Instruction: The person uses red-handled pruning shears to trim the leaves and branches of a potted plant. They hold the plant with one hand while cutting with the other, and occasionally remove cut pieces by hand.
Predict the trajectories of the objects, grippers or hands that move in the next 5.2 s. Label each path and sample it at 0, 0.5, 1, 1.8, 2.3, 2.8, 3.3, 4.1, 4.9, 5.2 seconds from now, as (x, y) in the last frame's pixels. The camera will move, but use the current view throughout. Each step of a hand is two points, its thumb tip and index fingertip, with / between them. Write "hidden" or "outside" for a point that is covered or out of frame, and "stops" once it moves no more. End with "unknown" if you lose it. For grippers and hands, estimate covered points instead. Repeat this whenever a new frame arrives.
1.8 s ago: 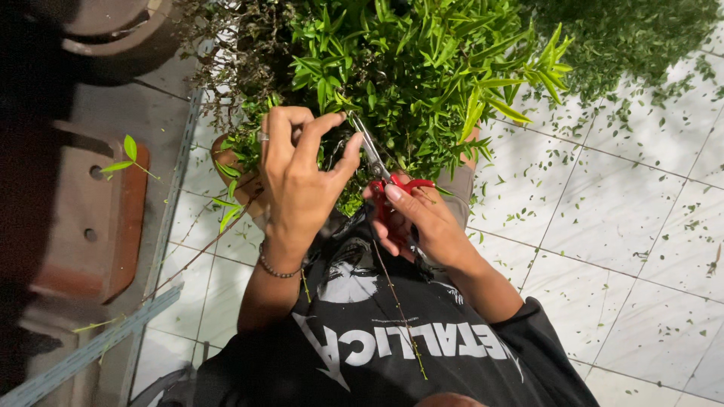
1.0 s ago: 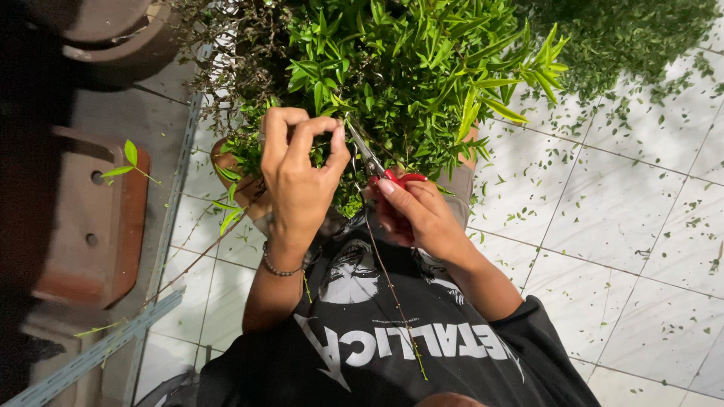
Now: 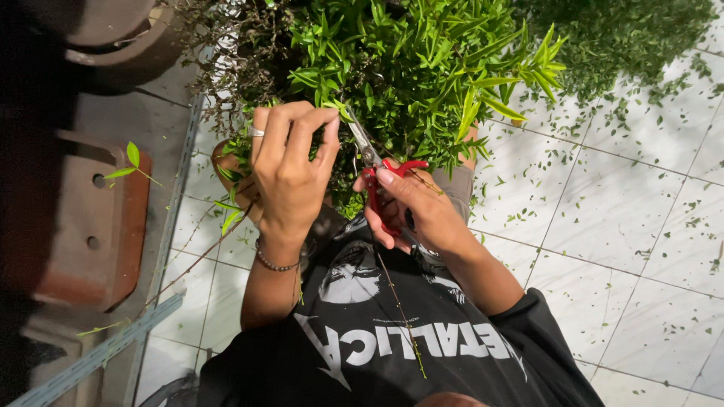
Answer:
red-handled pruning shears: (377, 167) (379, 173) (518, 189) (455, 162) (427, 142) (402, 128) (389, 116) (395, 108) (392, 99) (395, 106)
left hand: (334, 114)/(336, 113) (318, 119)/(321, 120) (144, 148)/(140, 117) (313, 105)/(327, 77) (356, 110)/(349, 90) (307, 95)/(314, 96) stops
right hand: (382, 167)/(365, 210) (378, 182)/(370, 213) (506, 199)/(486, 183) (451, 178)/(453, 141) (430, 165)/(447, 134) (398, 156)/(435, 125) (394, 136)/(420, 108) (399, 132)/(427, 104) (394, 120)/(431, 97) (400, 134)/(435, 104)

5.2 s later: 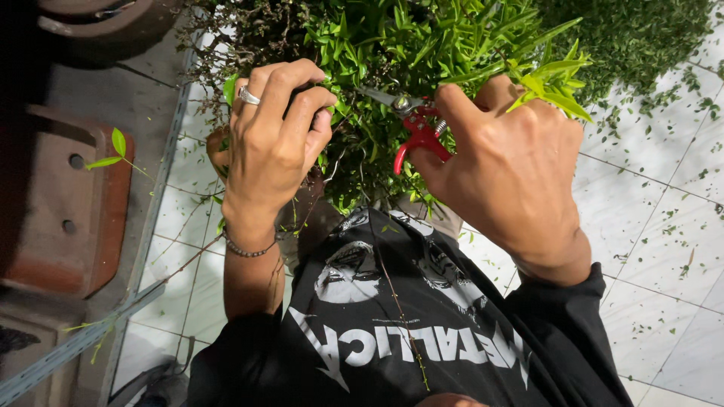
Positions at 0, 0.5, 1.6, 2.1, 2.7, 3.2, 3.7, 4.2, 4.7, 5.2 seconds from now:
red-handled pruning shears: (412, 113) (418, 136) (408, 123) (413, 136) (404, 136) (404, 134) (403, 135) (420, 126) (400, 147) (398, 143)
right hand: (415, 142)/(455, 114) (411, 151)/(426, 171) (410, 132)/(412, 162) (414, 156)/(422, 154) (410, 159)/(420, 108) (416, 158)/(419, 109) (417, 150)/(420, 104) (430, 142)/(433, 105) (392, 160)/(422, 193) (391, 156)/(426, 200)

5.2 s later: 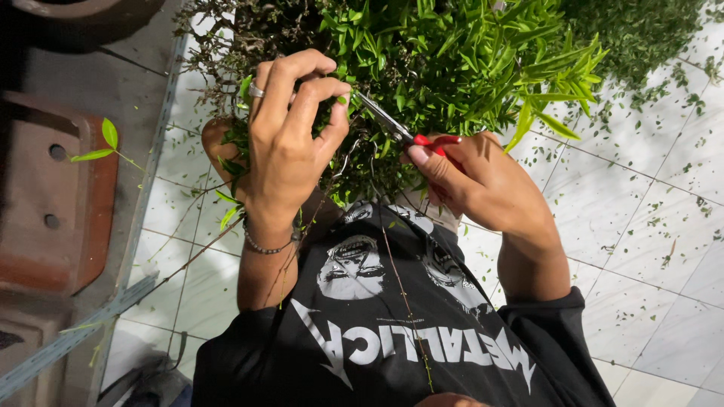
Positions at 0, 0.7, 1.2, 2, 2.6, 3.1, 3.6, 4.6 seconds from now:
red-handled pruning shears: (416, 140) (421, 137) (419, 134) (416, 141) (433, 146) (425, 118) (430, 112) (431, 114)
left hand: (333, 92)/(341, 86) (328, 91)/(334, 83) (324, 90)/(333, 81) (331, 92)/(335, 88) (330, 98)/(330, 84) (317, 90)/(324, 78) stops
right hand: (409, 153)/(443, 199) (417, 152)/(446, 195) (417, 146)/(444, 187) (408, 152)/(437, 204) (431, 171)/(442, 132) (429, 149)/(439, 99) (431, 138)/(442, 91) (435, 132)/(445, 91)

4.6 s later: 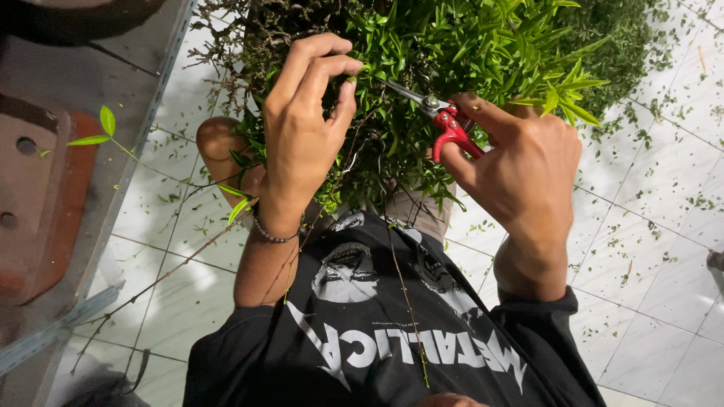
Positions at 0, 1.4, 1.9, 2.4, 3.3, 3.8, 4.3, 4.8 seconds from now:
red-handled pruning shears: (440, 113) (436, 110) (433, 109) (487, 143) (455, 131) (439, 122) (434, 121) (436, 132)
left hand: (342, 79)/(356, 67) (347, 74)/(360, 64) (348, 75)/(361, 63) (365, 82)/(364, 58) (365, 94)/(372, 63) (362, 93)/(369, 63) stops
right hand: (444, 130)/(454, 94) (440, 120)/(456, 90) (448, 114)/(453, 97) (475, 158)/(476, 149) (454, 145)/(455, 166) (436, 132)/(470, 167) (431, 132)/(468, 176) (434, 142)/(452, 131)

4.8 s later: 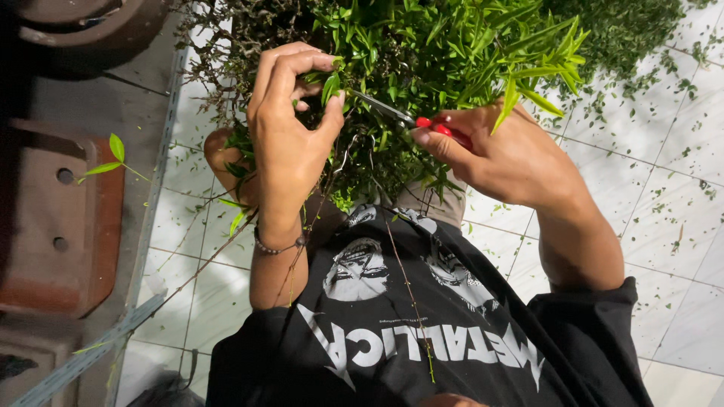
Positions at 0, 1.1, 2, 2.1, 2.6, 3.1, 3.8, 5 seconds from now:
red-handled pruning shears: (421, 124) (436, 151) (505, 191) (504, 192) (497, 193) (499, 193) (494, 192) (493, 197)
left hand: (333, 98)/(330, 67) (325, 109)/(330, 61) (334, 85)/(316, 62) (333, 89)/(314, 64) (337, 85)/(307, 58) (343, 80)/(315, 54) (337, 82)/(308, 57) (342, 73)/(297, 48)
right hand: (416, 136)/(441, 119) (436, 165)/(451, 179) (512, 198)/(500, 223) (512, 199)/(493, 215) (504, 196)/(489, 213) (502, 197)/(499, 223) (502, 198)/(500, 223) (499, 200)/(496, 231)

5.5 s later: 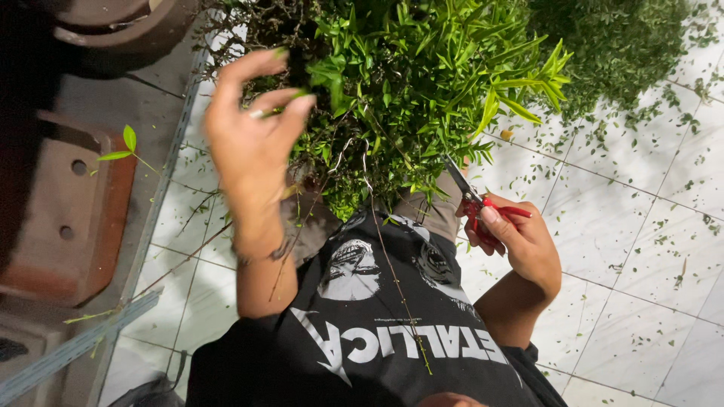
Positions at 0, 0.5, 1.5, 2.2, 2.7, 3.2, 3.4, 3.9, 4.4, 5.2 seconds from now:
red-handled pruning shears: (477, 203) (490, 220) (507, 211) (525, 196) (516, 189) (520, 190) (523, 191) (523, 189) (527, 199) (523, 190)
left hand: (310, 98)/(275, 55) (66, 286)/(54, 295) (196, 226)/(191, 220) (327, 113)/(327, 96) (351, 107)/(340, 100) (345, 104)/(341, 98) (346, 106)/(338, 99) (193, 139)/(192, 134) (135, 176)/(115, 183) (360, 128)/(357, 108)
right hand: (483, 210)/(481, 237) (496, 231)/(466, 226) (519, 228)/(471, 209) (518, 219)/(490, 181) (516, 210)/(488, 172) (517, 209)/(487, 177) (518, 212)/(488, 180) (517, 207)/(490, 182) (519, 218)/(496, 184) (517, 205)/(496, 172)

